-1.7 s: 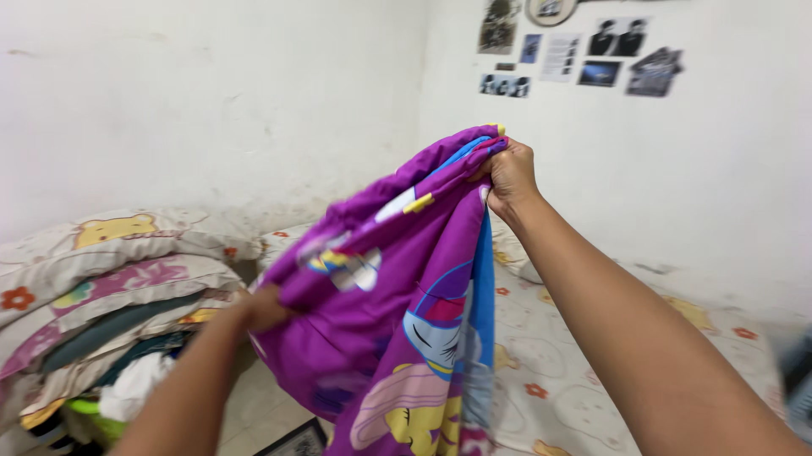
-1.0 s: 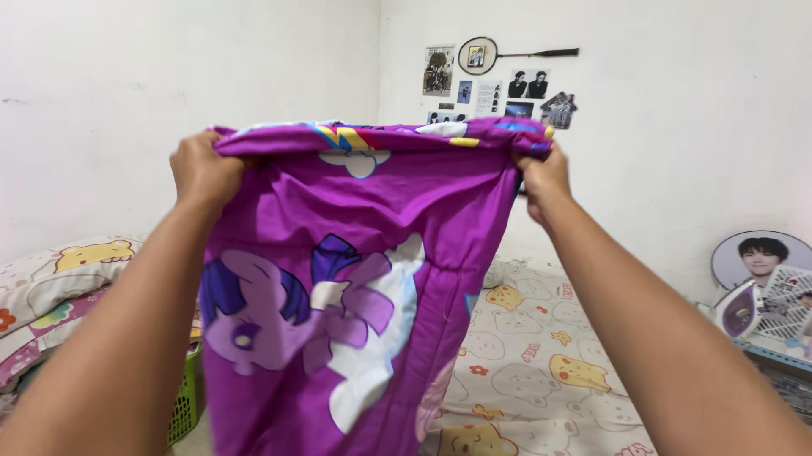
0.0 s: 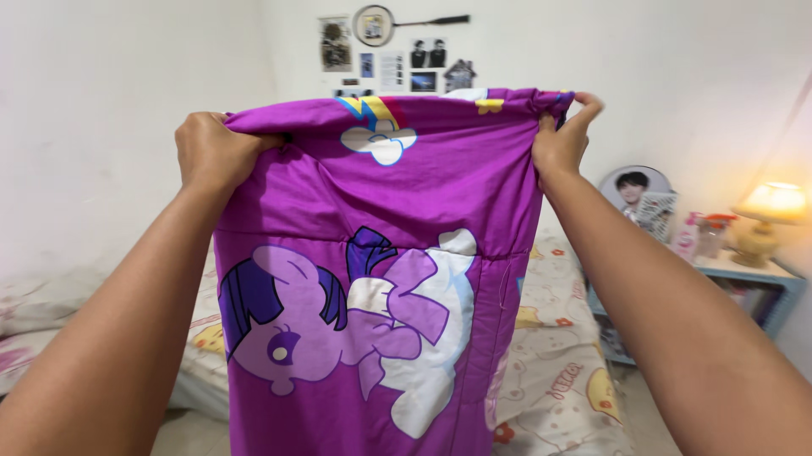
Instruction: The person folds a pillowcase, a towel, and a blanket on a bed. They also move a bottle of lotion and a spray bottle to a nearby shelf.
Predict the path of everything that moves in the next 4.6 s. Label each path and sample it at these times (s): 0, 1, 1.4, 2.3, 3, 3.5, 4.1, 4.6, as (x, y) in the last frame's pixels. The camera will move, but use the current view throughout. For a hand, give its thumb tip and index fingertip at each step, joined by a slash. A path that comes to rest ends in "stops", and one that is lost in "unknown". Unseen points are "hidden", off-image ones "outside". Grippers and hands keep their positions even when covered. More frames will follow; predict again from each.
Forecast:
purple pony blanket: (378, 272) (473, 316) (474, 357) (460, 371) (442, 346) (434, 222) (468, 200) (478, 233)
left hand: (280, 138)/(248, 135) (457, 254)/(447, 237) (458, 318)/(448, 306) (410, 366)/(394, 384) (392, 286)/(397, 295) (366, 135)/(375, 132) (406, 100)/(409, 98) (406, 204)/(412, 219)
right hand: (547, 115)/(563, 110) (515, 267)/(521, 246) (507, 328)/(510, 316) (510, 360)/(511, 378) (518, 283)/(516, 285) (537, 136)/(534, 129) (559, 93)/(559, 91) (578, 222)/(577, 221)

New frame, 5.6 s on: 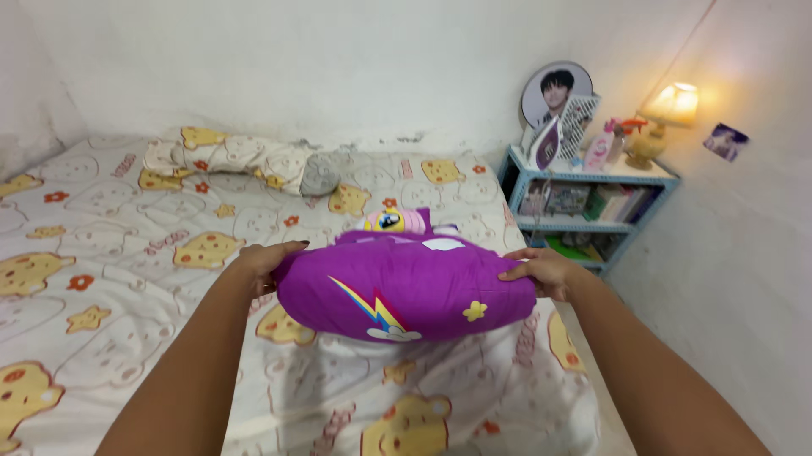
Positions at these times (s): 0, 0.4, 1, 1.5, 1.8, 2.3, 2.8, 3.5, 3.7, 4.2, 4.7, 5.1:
purple pony blanket: (403, 285) (399, 245) (406, 215) (401, 224) (403, 230) (399, 230) (397, 234) (379, 206) (325, 194) outside outside outside
left hand: (303, 248)/(298, 258) (324, 183)/(287, 177) (399, 182)/(384, 166) (400, 206)/(386, 192) (400, 211)/(386, 196) (375, 222)/(357, 202) (344, 225)/(331, 253) (305, 202)/(316, 213) (236, 198)/(255, 208) outside unknown
right hand: (503, 277)/(504, 261) (480, 200)/(481, 193) (444, 175)/(462, 161) (412, 206)/(418, 189) (411, 210)/(417, 194) (430, 215)/(450, 199) (447, 214)/(458, 235) (433, 176)/(426, 186) (386, 159)/(378, 172) (116, 184)/(106, 200) outside outside

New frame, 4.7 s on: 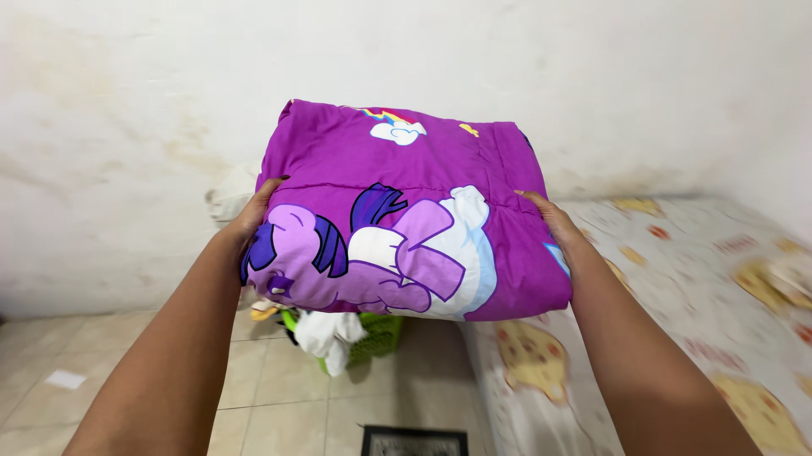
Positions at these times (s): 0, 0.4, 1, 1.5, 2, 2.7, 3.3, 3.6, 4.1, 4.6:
purple pony blanket: (403, 213) (340, 145) (324, 140) (319, 172) (324, 182) (325, 178) (307, 156) (307, 149) (314, 145) (303, 132)
left hand: (283, 177)/(302, 187) (226, 123)/(242, 134) (260, 131)/(206, 116) (298, 127)/(297, 124) (303, 138)/(299, 137) (323, 126)/(313, 124) (341, 166)/(350, 129) (342, 157)/(348, 150) (337, 181)/(352, 153) (329, 146)/(342, 131)
right hand: (523, 190)/(507, 196) (434, 114)/(424, 125) (390, 121)/(412, 100) (357, 127)/(371, 124) (357, 131)/(375, 130) (345, 142)/(363, 133) (375, 130)/(369, 136) (367, 210)/(359, 215) (353, 201)/(351, 203) (354, 194)/(361, 207)

